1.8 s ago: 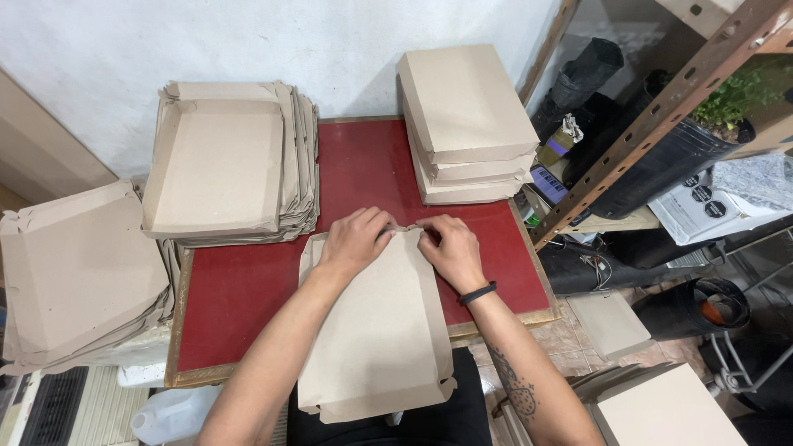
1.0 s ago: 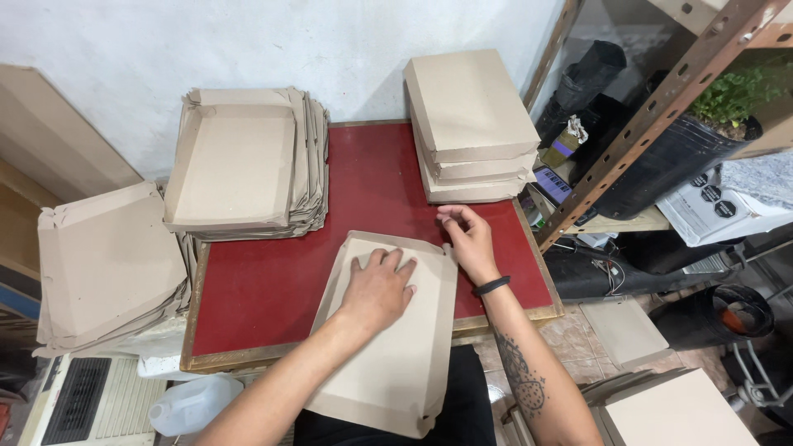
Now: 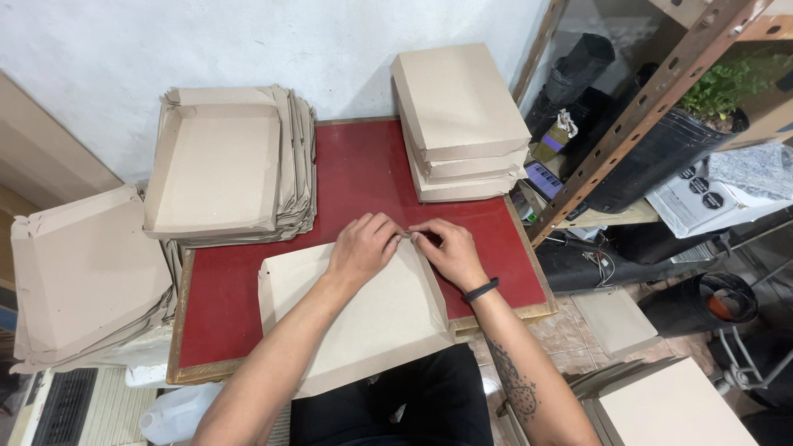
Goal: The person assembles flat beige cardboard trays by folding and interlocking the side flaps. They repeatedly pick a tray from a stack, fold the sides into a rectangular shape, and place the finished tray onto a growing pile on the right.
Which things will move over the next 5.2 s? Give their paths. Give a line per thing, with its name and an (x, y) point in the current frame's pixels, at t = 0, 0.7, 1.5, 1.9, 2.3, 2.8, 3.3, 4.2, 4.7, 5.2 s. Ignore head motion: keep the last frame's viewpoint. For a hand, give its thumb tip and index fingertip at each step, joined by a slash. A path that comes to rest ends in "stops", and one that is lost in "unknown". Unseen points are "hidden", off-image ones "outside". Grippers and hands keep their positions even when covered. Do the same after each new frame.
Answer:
beige cardboard tray: (359, 312) (355, 313) (396, 321) (376, 309) (364, 302) (377, 310) (377, 310) (417, 326) (422, 327) (423, 329)
beige cardboard tray: (218, 170) (218, 170) (218, 170) (218, 170) (213, 172) (376, 273) (382, 301) (423, 314) stops
left hand: (397, 238)/(396, 235) (394, 244)/(387, 231) (341, 244)/(334, 229) (284, 235)/(275, 215) (253, 234)/(256, 229) (411, 343)/(422, 342) (387, 285)/(393, 267) (387, 233)/(395, 225) (383, 230)/(398, 225) (375, 225)/(384, 218)
right hand: (416, 236)/(411, 229) (424, 240)/(424, 222) (426, 291)/(422, 263) (397, 278)/(394, 253) (401, 272)/(398, 251) (446, 226)/(439, 210) (427, 251)/(418, 224) (418, 235)/(405, 226) (421, 246)/(403, 238) (421, 245)/(406, 235)

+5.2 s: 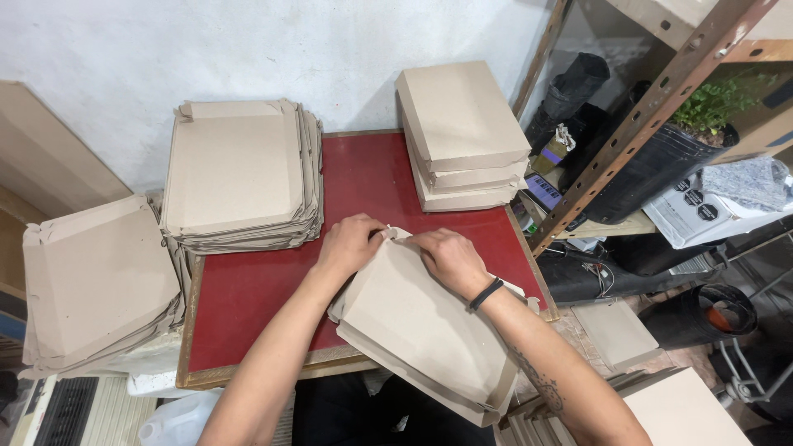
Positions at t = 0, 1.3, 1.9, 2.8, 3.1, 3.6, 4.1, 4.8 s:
beige cardboard tray: (429, 331) (409, 332) (404, 324) (415, 333) (391, 333) (415, 319) (412, 313) (413, 308)
beige cardboard tray: (429, 322) (411, 325) (410, 324) (421, 328) (396, 328) (417, 307) (419, 304) (425, 306)
left hand: (380, 232)/(388, 226) (363, 268)/(370, 238) (365, 269)/(372, 239) (366, 270)/(364, 241) (363, 261)/(361, 242) (335, 268)/(335, 248) (349, 257)/(351, 247) (355, 268)/(353, 249)
right hand: (425, 252)/(410, 243) (404, 243)/(393, 232) (398, 247)/(384, 242) (404, 245)/(396, 237) (425, 246)/(426, 230) (480, 270)/(490, 258) (384, 250)/(375, 239) (387, 256)/(372, 252)

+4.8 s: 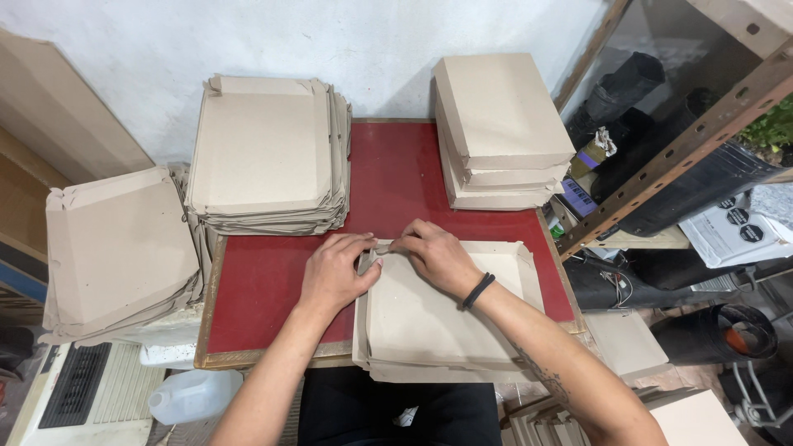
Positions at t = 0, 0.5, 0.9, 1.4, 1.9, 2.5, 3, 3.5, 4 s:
beige cardboard tray: (446, 316) (449, 330) (432, 325) (441, 334) (442, 333) hidden hidden hidden hidden
beige cardboard tray: (449, 308) (451, 323) (437, 321) (445, 331) (447, 331) (427, 334) (418, 319) (407, 309) (374, 250)
left hand: (377, 263)/(376, 243) (373, 258)/(366, 245) (363, 258)/(366, 242) (374, 268)/(377, 240) (379, 269)/(381, 245) (369, 266)/(367, 246) (369, 270)/(354, 255) (356, 284)/(348, 274) (297, 244)/(303, 238)
right hand: (411, 253)/(396, 248) (421, 259)/(422, 233) (463, 258)/(476, 224) (430, 258)/(420, 239) (406, 246)/(395, 248) (419, 249)/(413, 241) (413, 289)/(412, 260) (453, 260)/(456, 252) (433, 270)/(430, 244)

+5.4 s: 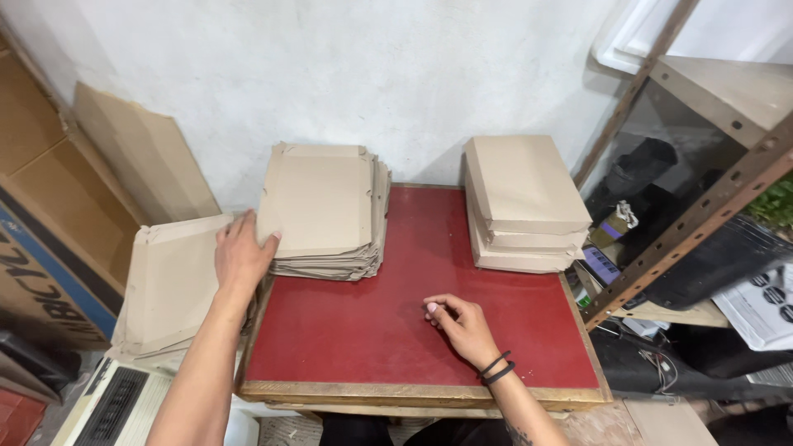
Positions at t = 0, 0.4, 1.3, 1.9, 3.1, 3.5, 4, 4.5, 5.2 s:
beige cardboard tray: (317, 201) (353, 178) stops
beige cardboard box lid: (527, 180) (527, 180) (523, 179) (445, 234) (426, 240) (425, 241) (419, 244) (390, 252) (310, 215)
beige cardboard tray: hidden hidden hidden hidden hidden hidden (452, 249) (457, 266) (439, 310)
left hand: (274, 233)/(250, 211) (407, 302)/(410, 294) (412, 311)/(415, 310) (418, 306)/(401, 263) (450, 312)/(441, 254) (455, 308)/(440, 254) (453, 315)/(429, 260) (394, 297)/(378, 260) (302, 260)/(245, 240)
right hand: (430, 306)/(424, 304) (450, 297)/(445, 296) (539, 234)/(553, 205) (477, 295)/(475, 268) (448, 271)/(439, 256) (453, 266)/(434, 252) (467, 265)/(458, 254) (494, 303)/(486, 273) (500, 343)/(485, 317)

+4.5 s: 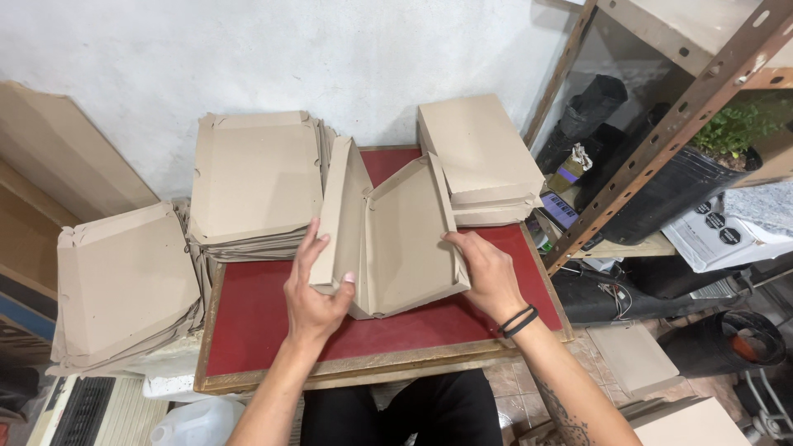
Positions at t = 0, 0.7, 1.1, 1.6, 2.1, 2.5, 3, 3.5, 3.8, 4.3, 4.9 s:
beige cardboard box lid: (343, 228) (251, 197) (253, 210) stops
beige cardboard tray: (413, 235) (401, 281) (401, 286) (402, 298) (403, 317) (402, 321) (402, 320) (394, 325) (383, 311) stops
left hand: (349, 276)/(328, 239) (246, 248)/(174, 235) (347, 284)/(336, 255) (404, 334)/(409, 310) (402, 245)/(407, 236) (414, 245)/(411, 241) (394, 261)/(393, 246) (403, 326)/(417, 302) (379, 321)/(414, 318) (427, 260)/(430, 251) (420, 256)/(418, 248)
right hand: (456, 266)/(445, 237) (466, 304)/(449, 280) (461, 290)/(450, 279) (444, 243)/(439, 231) (435, 244)/(430, 232) (435, 246)/(426, 237) (444, 253)/(439, 234) (466, 234)/(461, 226) (438, 258)/(431, 248) (451, 259)/(446, 252) (457, 264)/(455, 249)

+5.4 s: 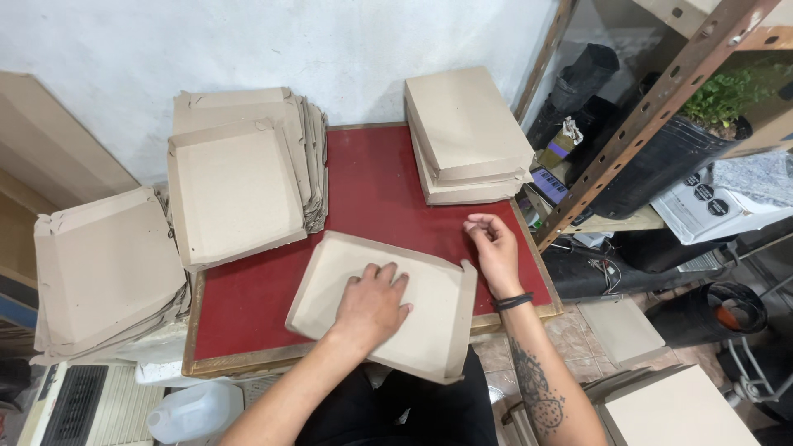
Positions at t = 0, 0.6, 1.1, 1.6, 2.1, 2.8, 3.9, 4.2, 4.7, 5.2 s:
beige cardboard tray: (384, 305) (391, 315) (390, 314) (393, 316) (393, 318) (369, 308) (375, 313) (375, 313) (375, 310) (394, 320)
left hand: (409, 308)/(403, 280) (408, 327)/(427, 310) (410, 232)/(414, 224) (404, 235)/(406, 225) (400, 277)/(382, 256) (406, 301)/(418, 292) (413, 243)/(412, 241) (413, 244)/(412, 242) (414, 241)/(410, 231) (404, 247)/(391, 237)
right hand: (470, 227)/(468, 215) (436, 235)/(431, 220) (433, 233)/(427, 223) (442, 240)/(439, 218) (442, 239)/(440, 218) (432, 240)/(425, 229) (438, 245)/(430, 231) (435, 245)/(425, 237) (443, 245)/(439, 235) (458, 258)/(454, 240)

